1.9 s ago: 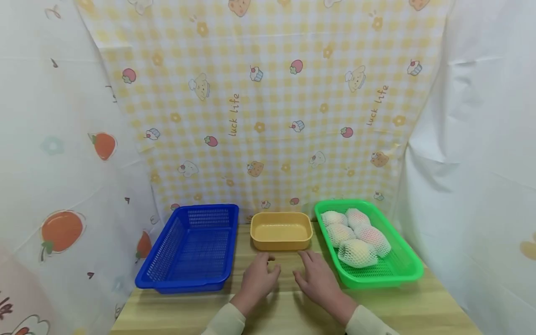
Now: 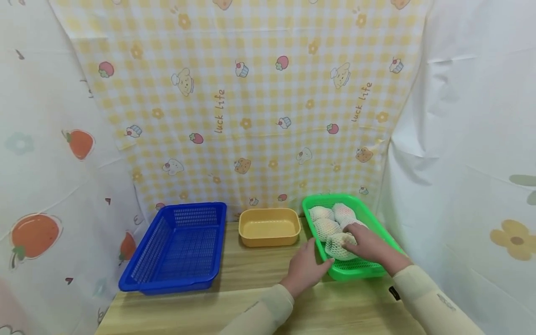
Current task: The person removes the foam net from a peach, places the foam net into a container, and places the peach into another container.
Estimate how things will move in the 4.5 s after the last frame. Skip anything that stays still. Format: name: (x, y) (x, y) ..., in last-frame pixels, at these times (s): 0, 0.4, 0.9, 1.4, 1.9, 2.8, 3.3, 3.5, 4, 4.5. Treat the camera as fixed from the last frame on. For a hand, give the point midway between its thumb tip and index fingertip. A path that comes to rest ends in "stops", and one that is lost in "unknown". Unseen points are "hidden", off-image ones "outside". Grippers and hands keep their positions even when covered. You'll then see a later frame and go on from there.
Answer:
pale yellow peach: (342, 246) (341, 245) (340, 245) (337, 246) (337, 245) (337, 240) (337, 235) (334, 235) (318, 238) (296, 247)
white foam net: (340, 247) (340, 246) (338, 245) (336, 246) (335, 245) (336, 240) (336, 235) (333, 235) (316, 238) (295, 248)
right hand: (340, 241) (340, 243) (340, 247) (337, 249) (337, 248) (338, 241) (338, 236) (335, 236) (317, 240) (295, 250)

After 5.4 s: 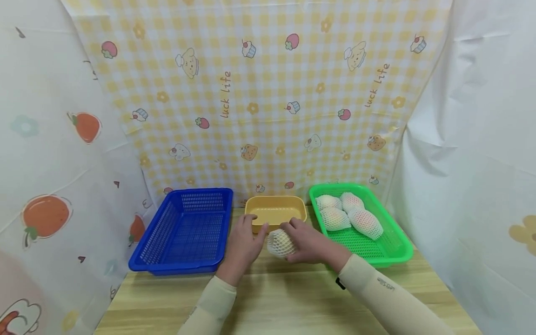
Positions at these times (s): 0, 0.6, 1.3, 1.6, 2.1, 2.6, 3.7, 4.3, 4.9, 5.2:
pale yellow peach: (282, 243) (278, 252) (277, 255) (277, 253) (279, 247) (280, 247) (278, 246) (279, 244) (285, 236) (287, 236)
white foam net: (281, 244) (277, 253) (276, 256) (276, 254) (279, 248) (280, 248) (278, 247) (279, 245) (284, 237) (286, 237)
left hand: (260, 222) (260, 225) (261, 226) (261, 226) (261, 227) (261, 227) (262, 228) (262, 230) (261, 235) (262, 236)
right hand: (280, 245) (277, 255) (274, 257) (274, 256) (278, 243) (281, 235) (274, 243) (275, 243) (280, 236) (282, 236)

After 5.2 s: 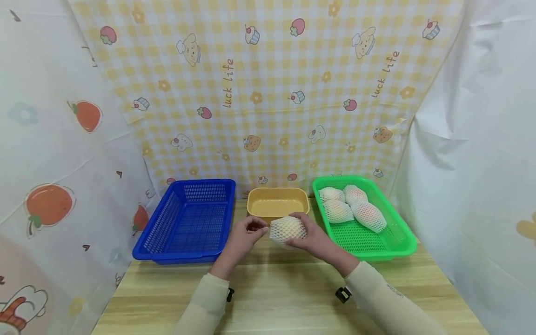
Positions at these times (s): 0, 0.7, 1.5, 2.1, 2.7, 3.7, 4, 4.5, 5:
pale yellow peach: (289, 229) (289, 230) (283, 230) (281, 230) (276, 230) (274, 230) (273, 230) (263, 223) (260, 221)
white foam net: (288, 230) (289, 231) (285, 232) (284, 232) (284, 231) (280, 233) (280, 233) (283, 227) (288, 216)
left hand: (264, 229) (272, 230) (274, 230) (274, 232) (271, 231) (270, 233) (270, 232) (262, 220) (259, 217)
right hand: (284, 229) (283, 231) (277, 233) (277, 234) (279, 234) (282, 237) (285, 238) (293, 232) (293, 213)

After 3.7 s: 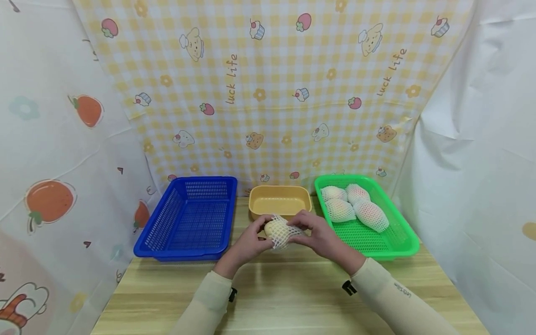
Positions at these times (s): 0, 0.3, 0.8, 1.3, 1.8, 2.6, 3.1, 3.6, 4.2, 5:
pale yellow peach: (276, 229) (276, 229) (266, 222) (263, 220) (261, 222) (257, 220) stops
white foam net: (283, 232) (282, 232) (284, 227) (290, 217) (283, 196) (281, 187) (279, 192) (277, 193) (280, 203) (280, 205)
left hand: (273, 232) (272, 231) (265, 219) (262, 216) (259, 217) (256, 216) stops
right hand: (285, 236) (288, 237) (296, 231) (295, 212) (288, 193) (286, 186) (285, 188) (283, 189) (284, 209) (286, 210)

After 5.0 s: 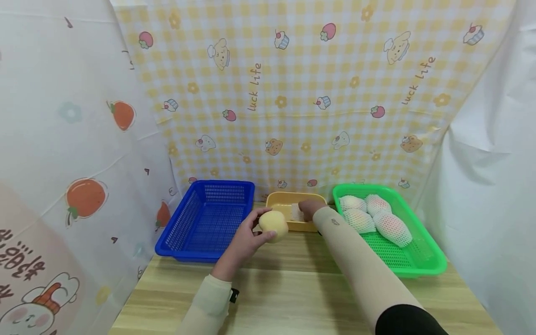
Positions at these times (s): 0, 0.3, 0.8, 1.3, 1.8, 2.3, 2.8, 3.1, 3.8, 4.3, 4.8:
pale yellow peach: (273, 225) (274, 224) (275, 224) (277, 224) (279, 225) (279, 231) (270, 232) (261, 225) (240, 209) (223, 198) (213, 195)
left hand: (271, 221) (272, 220) (273, 220) (276, 220) (277, 222) (279, 227) (271, 231) (262, 225) (240, 205) (224, 195) (212, 190)
right hand: (303, 216) (301, 212) (292, 205) (297, 210) (305, 227) (304, 232) (305, 237) (305, 239) (306, 243) (306, 246) (305, 249)

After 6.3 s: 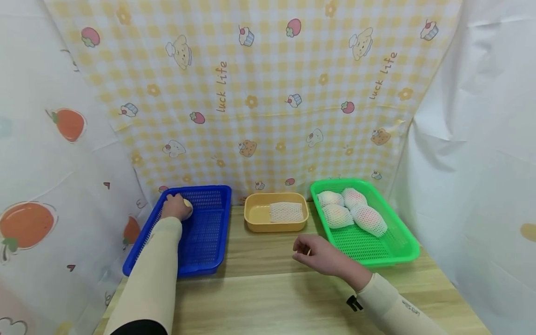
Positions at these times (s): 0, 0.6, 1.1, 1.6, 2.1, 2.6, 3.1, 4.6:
left hand: (179, 204) (178, 204) (182, 202) (203, 194) (226, 204) (257, 229) (272, 253) (282, 258)
right hand: (290, 256) (290, 259) (289, 261) (288, 260) (289, 260) (290, 259) (291, 260) (303, 251)

